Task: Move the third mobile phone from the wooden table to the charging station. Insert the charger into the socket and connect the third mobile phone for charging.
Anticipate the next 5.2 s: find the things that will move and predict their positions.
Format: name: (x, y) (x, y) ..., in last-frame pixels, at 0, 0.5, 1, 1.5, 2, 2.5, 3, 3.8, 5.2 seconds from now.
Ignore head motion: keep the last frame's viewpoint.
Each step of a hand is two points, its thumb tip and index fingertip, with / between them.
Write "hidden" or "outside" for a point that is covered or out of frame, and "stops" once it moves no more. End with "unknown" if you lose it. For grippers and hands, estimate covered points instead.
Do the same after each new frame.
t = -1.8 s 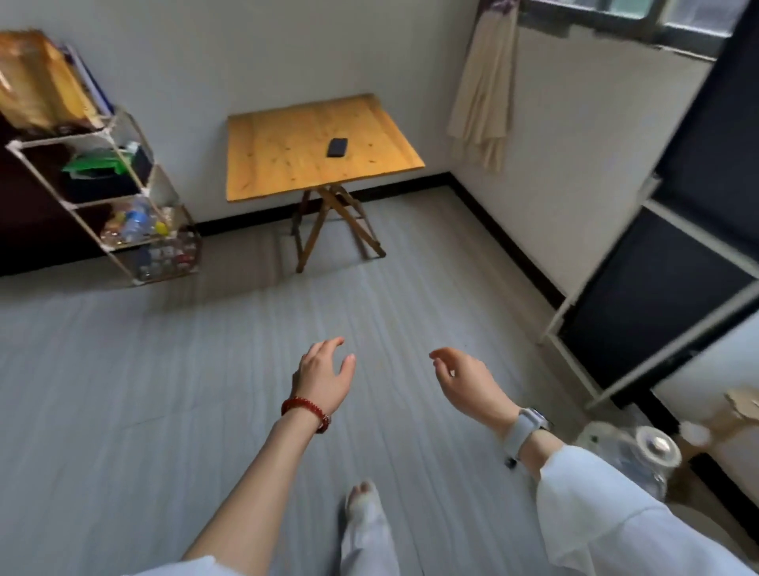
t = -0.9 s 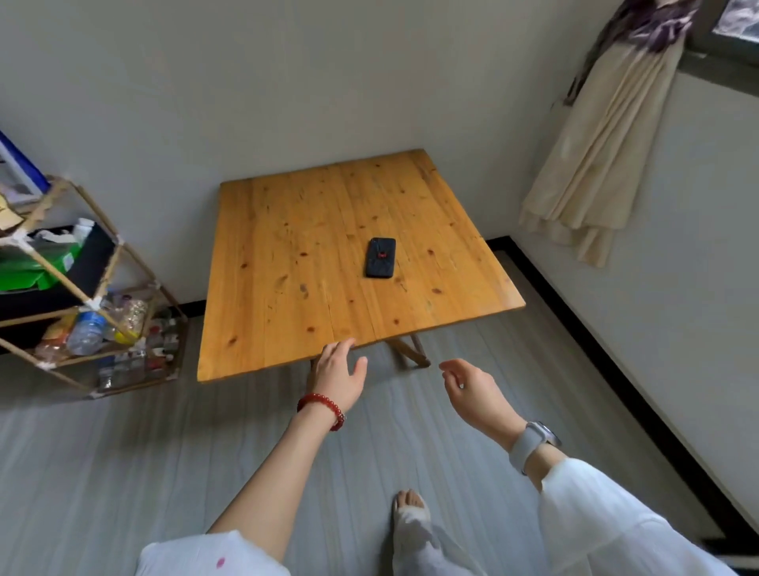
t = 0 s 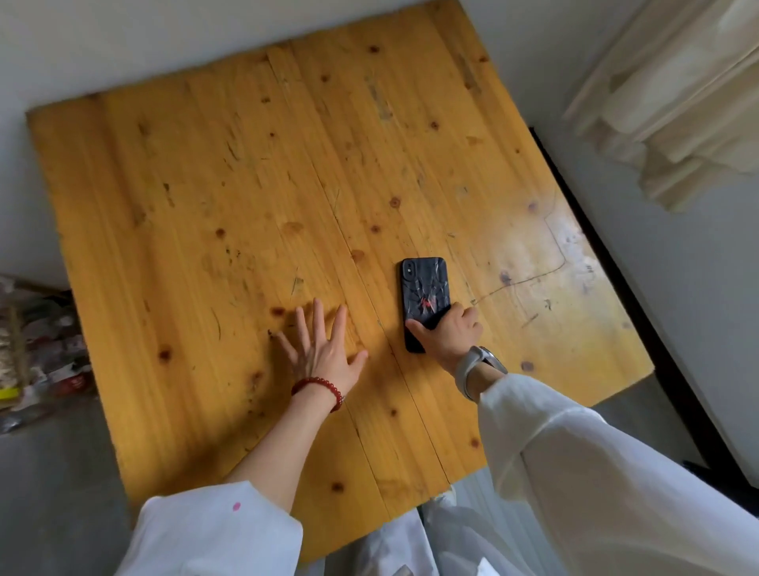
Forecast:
black phone with red spider case: (426, 302) (423, 303) (566, 441) outside outside hidden hidden hidden outside
left hand: (364, 349)/(339, 302) (365, 349)/(335, 304) (496, 382)/(482, 353) outside outside unknown
right hand: (408, 320)/(450, 314) (413, 319)/(442, 312) (587, 450)/(583, 444) outside outside unknown

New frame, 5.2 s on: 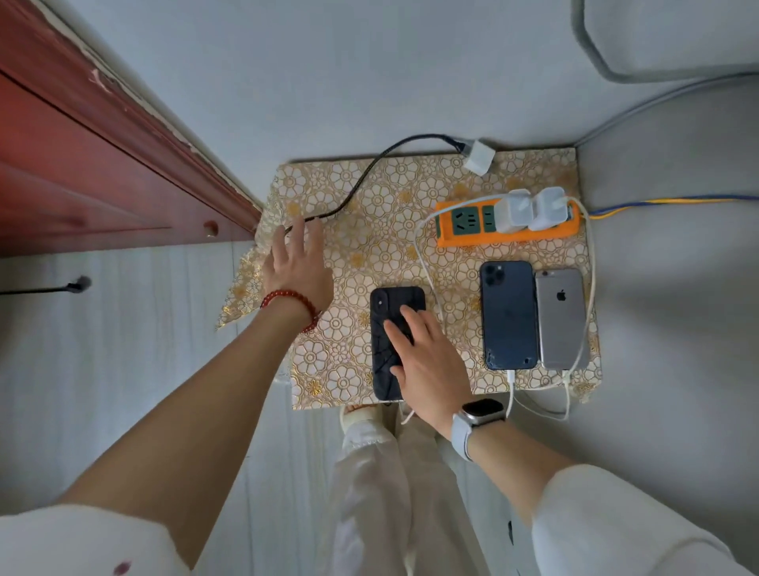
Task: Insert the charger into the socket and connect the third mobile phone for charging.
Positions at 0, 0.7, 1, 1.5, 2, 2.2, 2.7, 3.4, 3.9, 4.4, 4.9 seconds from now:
white charger plug: (479, 158) (439, 183) (398, 232) (394, 154) (482, 207) (487, 213) (482, 218) (481, 213) (484, 215) (477, 219) (477, 220)
black braided charging cable: (350, 197) (366, 311) (349, 340) (387, 316) (411, 296) (413, 282) (376, 279) (393, 281) (355, 246) stops
left hand: (319, 269)/(315, 217) (311, 337)/(322, 329) (260, 392)/(277, 382) (308, 357)/(319, 348) (376, 321)/(382, 315) (387, 318)/(390, 313) (360, 292)/(364, 288) (362, 321)/(366, 314) (327, 258)/(335, 256) (313, 255)/(321, 252) (318, 247)/(326, 246)
right hand: (397, 360)/(390, 316) (386, 295)/(367, 297) (379, 242)/(375, 250) (440, 182)/(433, 176) (524, 204)/(509, 210) (526, 202)/(522, 221) (522, 203)/(515, 221) (512, 203)/(488, 196) (516, 199)/(493, 193) (505, 203)/(483, 195) (509, 202)/(489, 198)

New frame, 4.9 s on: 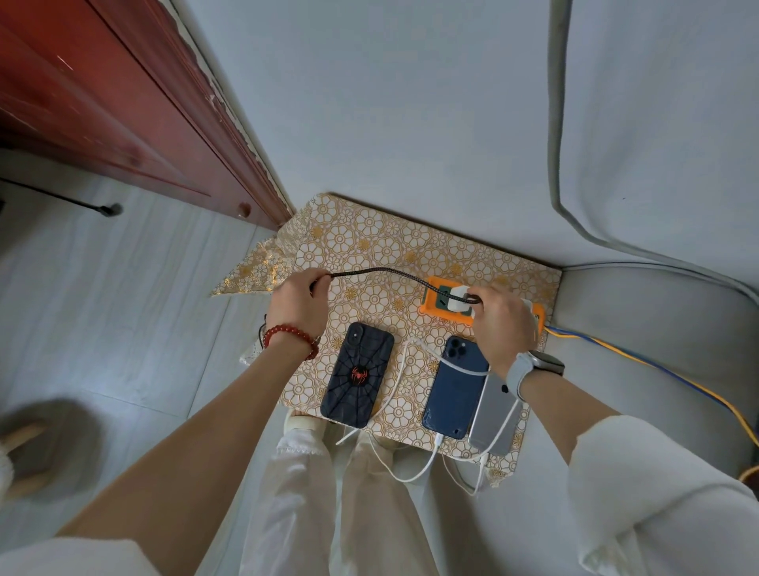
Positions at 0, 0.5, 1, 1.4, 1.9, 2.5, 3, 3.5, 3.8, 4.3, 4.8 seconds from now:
black braided charging cable: (356, 272) (353, 264) (353, 282) (357, 288) (349, 371) (288, 433) (50, 442) (199, 474) (97, 464) (140, 498) (129, 496)
left hand: (321, 275)/(328, 275) (318, 263)/(324, 262) (315, 287)/(323, 287) (327, 304)/(334, 306) (356, 335)/(376, 335) (241, 494)/(248, 512) (15, 444)/(27, 443) (218, 530)/(224, 562) (96, 481)/(91, 490) (136, 527)/(121, 470) (67, 517)/(97, 486)
right hand: (484, 298)/(472, 287) (481, 302)/(466, 291) (483, 295)/(477, 291) (482, 302)/(483, 276) (297, 446)/(280, 414) (320, 438)/(310, 414) (308, 562)/outside (262, 487)/(243, 484) outside outside outside

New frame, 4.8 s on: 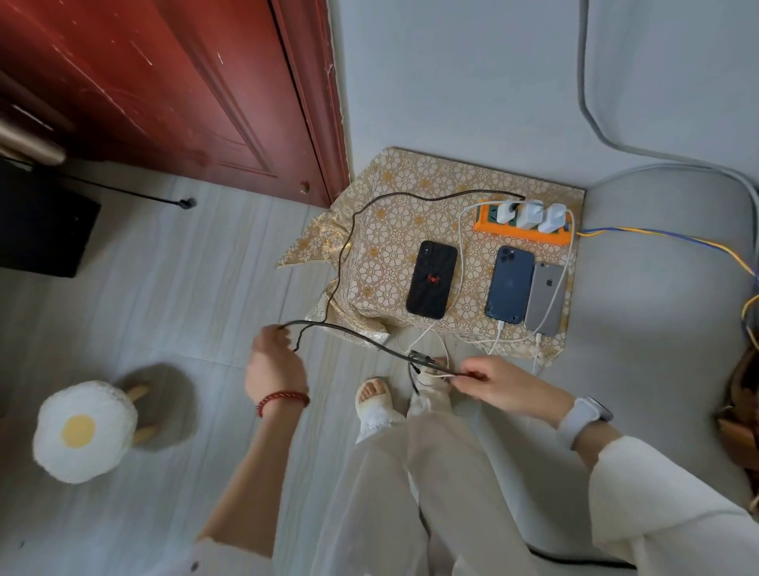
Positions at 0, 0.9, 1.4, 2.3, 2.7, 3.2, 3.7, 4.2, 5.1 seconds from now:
black phone with red spider case: (432, 280) (432, 280) (432, 280) (432, 280) (432, 280) (432, 280) (432, 280) (433, 285) (413, 264)
black braided charging cable: (314, 323) (300, 331) (318, 334) (346, 344) (399, 340) (399, 342) (399, 333) (406, 326) (417, 324)
left hand: (272, 344)/(283, 330) (347, 342)/(352, 341) (348, 342)/(351, 340) (353, 342)/(354, 335) (422, 293)/(422, 289) (382, 340)/(387, 340) (385, 305)/(385, 296) (422, 292)/(419, 293) (406, 278)/(405, 276)
right hand: (449, 379)/(463, 394) (461, 338)/(463, 341) (478, 305)/(481, 287) (459, 296)/(451, 302) (432, 328)/(424, 336) (450, 340)/(441, 342) (447, 301)/(445, 314) (458, 298)/(454, 304) (436, 312)/(439, 332)

